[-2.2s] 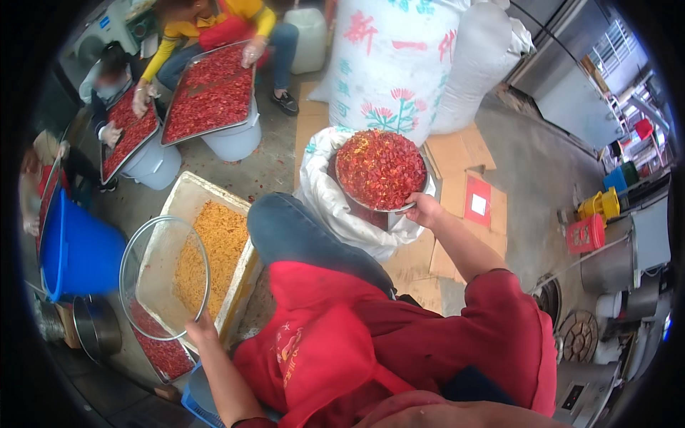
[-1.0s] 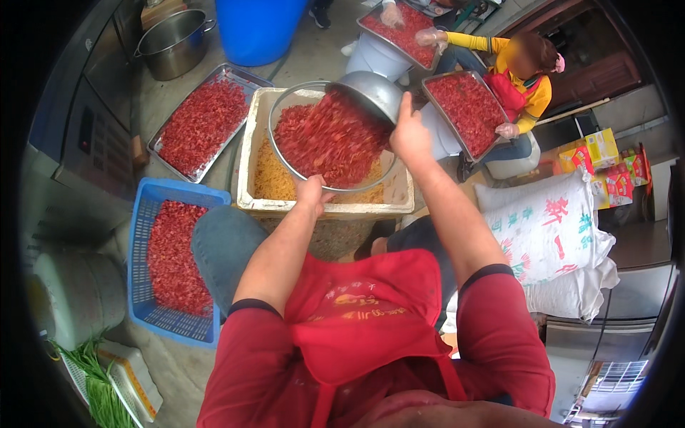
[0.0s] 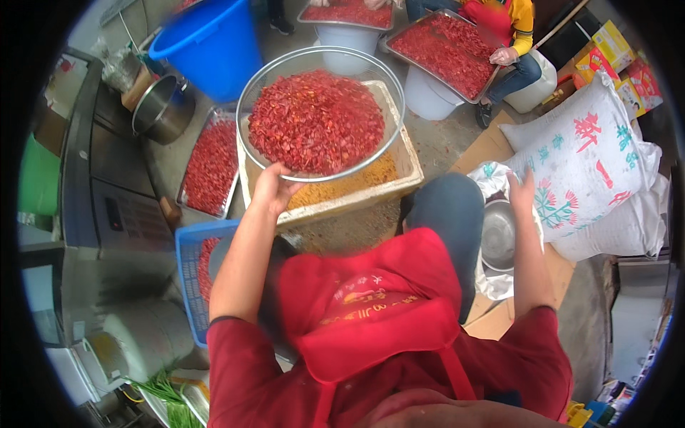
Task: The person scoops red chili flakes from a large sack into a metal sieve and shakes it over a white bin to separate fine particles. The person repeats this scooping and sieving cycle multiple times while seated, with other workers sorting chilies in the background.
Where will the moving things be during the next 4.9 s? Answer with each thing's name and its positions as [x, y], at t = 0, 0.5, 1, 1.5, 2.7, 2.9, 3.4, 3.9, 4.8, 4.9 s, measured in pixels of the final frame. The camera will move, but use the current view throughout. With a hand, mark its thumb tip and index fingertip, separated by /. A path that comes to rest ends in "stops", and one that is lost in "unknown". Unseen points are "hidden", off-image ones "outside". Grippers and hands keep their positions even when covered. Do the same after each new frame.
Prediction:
round metal mesh sieve: [320, 113] [318, 122] [298, 129] [308, 126] [320, 117] [317, 117] [309, 119] [304, 122] [325, 116] [307, 122]
batch of red chili flakes: [316, 122] [310, 129] [307, 130] [313, 127] [312, 120] [306, 123] [302, 126] [307, 128] [312, 121] [318, 125]
left hand: [287, 169]/[294, 160] [240, 141]/[252, 133] [212, 139]/[238, 133] [217, 138]/[241, 135] [227, 137]/[247, 132] [220, 140]/[245, 131] [215, 143]/[243, 136] [216, 143]/[242, 136] [225, 139]/[252, 134] [216, 141]/[242, 136]
right hand: [509, 177]/[525, 168] [389, 87]/[381, 94] [378, 87]/[367, 96] [383, 81]/[369, 91] [386, 76]/[375, 83] [391, 74]/[373, 85] [389, 73]/[370, 85] [382, 78]/[365, 86] [394, 72]/[377, 83] [390, 78]/[371, 89]

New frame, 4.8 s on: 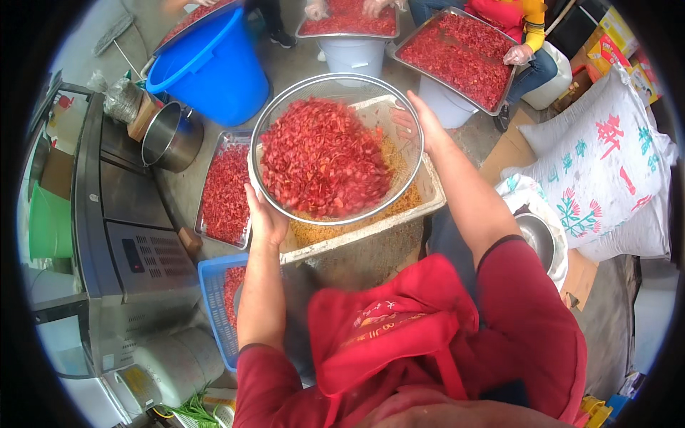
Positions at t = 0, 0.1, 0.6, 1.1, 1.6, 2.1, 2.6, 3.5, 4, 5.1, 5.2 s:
round metal mesh sieve: [337, 150] [319, 159] [337, 151] [321, 154] [329, 154] [310, 157] [336, 144] [314, 160] [328, 157] [323, 157] [321, 157]
left hand: [234, 185]/[262, 173] [225, 188]/[253, 175] [236, 188]/[264, 176] [233, 189]/[247, 175] [239, 187]/[262, 169] [218, 188]/[242, 169] [237, 182]/[262, 167] [227, 182]/[252, 171] [237, 186]/[260, 175] [230, 187]/[257, 170] [231, 188]/[255, 173]
right hand: [406, 95]/[388, 107] [402, 102]/[384, 114] [409, 104]/[396, 109] [400, 108]/[387, 112] [407, 98]/[391, 109] [400, 101]/[381, 109] [418, 93]/[399, 103] [407, 99]/[391, 111] [407, 104]/[389, 115] stops

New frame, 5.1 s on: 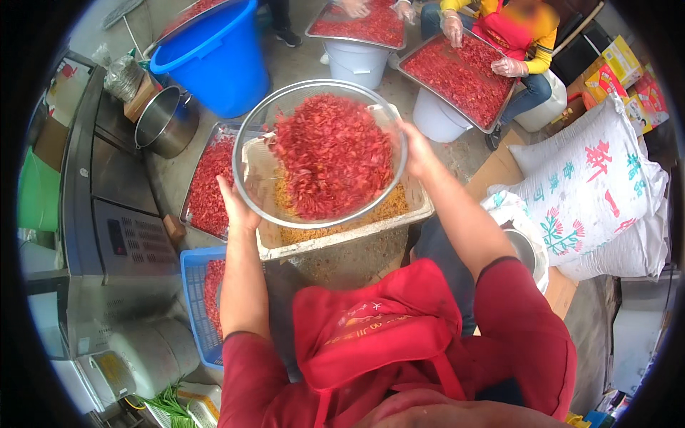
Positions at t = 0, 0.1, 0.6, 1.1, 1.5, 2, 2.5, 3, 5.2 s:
batch of red chili flakes: [332, 155] [322, 158] [330, 161] [330, 163] [312, 122] [311, 158] [328, 156] [326, 154] [332, 161]
left hand: [225, 174]/[253, 161] [226, 176]/[251, 163] [221, 176]/[247, 166] [238, 176]/[253, 167] [230, 172]/[246, 157] [221, 171]/[246, 158] [213, 174]/[239, 162] [229, 171]/[249, 163] [222, 178]/[246, 170]
right hand: [408, 113]/[392, 116] [403, 112]/[387, 116] [396, 120]/[383, 126] [402, 117]/[392, 124] [404, 113]/[391, 117] [399, 110]/[384, 114] [398, 116]/[383, 117] stops

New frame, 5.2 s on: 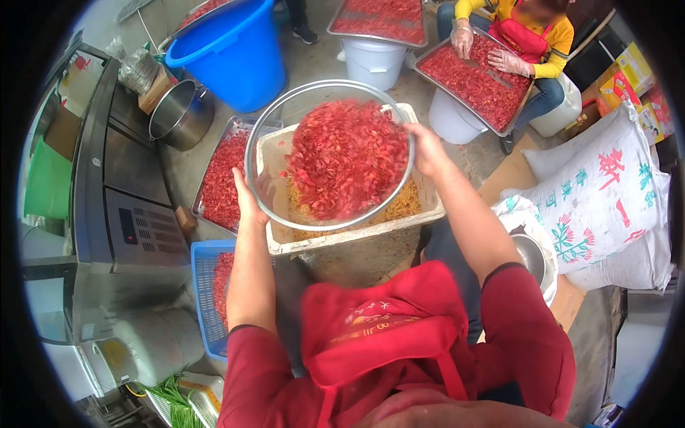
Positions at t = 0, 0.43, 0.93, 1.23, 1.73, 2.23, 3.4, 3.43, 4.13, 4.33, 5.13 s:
round metal mesh sieve: [330, 155] [350, 151] [334, 158] [332, 139] [327, 154] [341, 144] [350, 142] [339, 144] [324, 154] [340, 145] [362, 142]
batch of red chili flakes: [347, 159] [339, 158] [344, 162] [330, 107] [328, 160] [349, 150] [351, 150] [349, 149] [333, 158] [349, 150] [352, 151]
left hand: [236, 172]/[261, 165] [246, 176]/[270, 166] [249, 172]/[261, 168] [237, 165]/[252, 150] [229, 168]/[254, 157] [236, 167]/[264, 160] [239, 171]/[266, 162] [234, 169]/[261, 161] [228, 174]/[250, 163] [235, 170]/[263, 162] [257, 171]/[286, 156]
right hand: [414, 119]/[400, 121] [427, 111]/[415, 114] [406, 124]/[398, 125] [429, 107]/[418, 107] [414, 113]/[398, 118] [421, 105]/[406, 110] [423, 104]/[407, 107] [418, 104]/[402, 108] [409, 110]/[391, 114] [416, 106]/[403, 115] [441, 100]/[422, 103]

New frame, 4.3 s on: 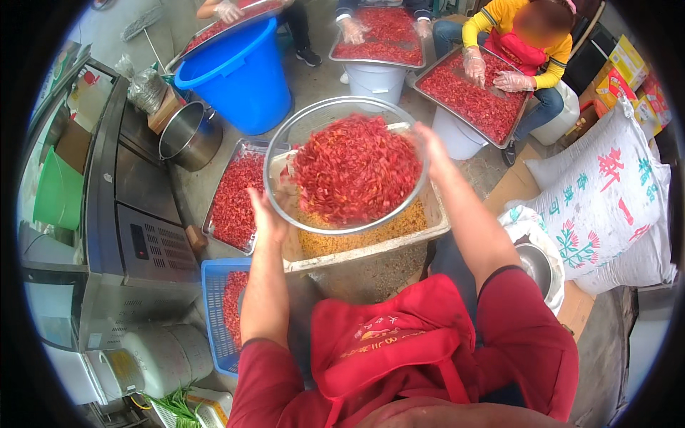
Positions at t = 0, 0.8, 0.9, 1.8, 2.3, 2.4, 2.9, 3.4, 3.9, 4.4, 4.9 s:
round metal mesh sieve: [347, 165] [368, 162] [339, 169] [340, 169] [367, 165] [343, 167] [358, 170] [345, 181] stops
batch of red chili flakes: [355, 169] [359, 170] [355, 173] [351, 171] [355, 171] [356, 170] [346, 176] [348, 187] stops
left hand: [246, 189]/[274, 182] [268, 190]/[296, 176] [248, 191]/[269, 183] [245, 196]/[272, 188] [268, 194]/[294, 178] [250, 192]/[274, 187] [263, 197]/[285, 185] [266, 195]/[281, 191] [271, 194]/[284, 194] [271, 196]/[281, 196] unknown
right hand: [418, 125]/[406, 134] [442, 118]/[424, 122] [413, 130]/[401, 136] [408, 130]/[399, 133] [440, 121]/[424, 128] [414, 124]/[402, 131] [431, 126]/[418, 130] [412, 143]/[405, 149] stops

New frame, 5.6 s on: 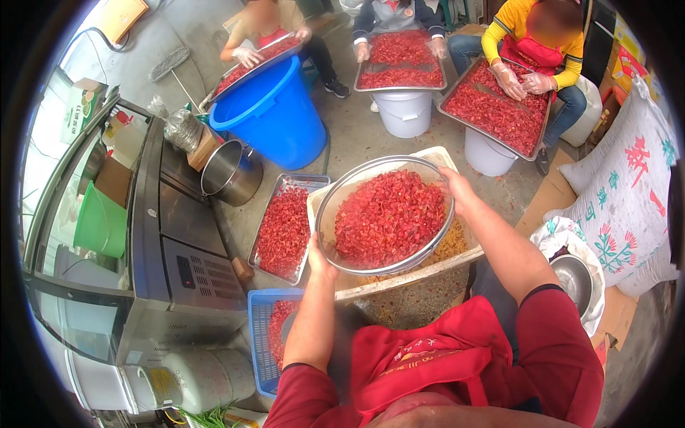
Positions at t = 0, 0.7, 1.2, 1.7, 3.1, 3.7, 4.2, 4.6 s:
round metal mesh sieve: [384, 215] [384, 216] [385, 215] [385, 215] [383, 201] [378, 205] [376, 212] [371, 187]
batch of red chili flakes: [390, 218] [390, 219] [390, 219] [390, 219] [375, 206] [373, 212] [390, 213] [364, 164]
right hand: [440, 167]/[438, 173] [441, 168]/[439, 173] [440, 168]/[439, 173] [440, 168]/[439, 173] [452, 151]/[441, 157] [450, 156]/[438, 163] [437, 170]/[429, 173] [454, 148]/[444, 149]

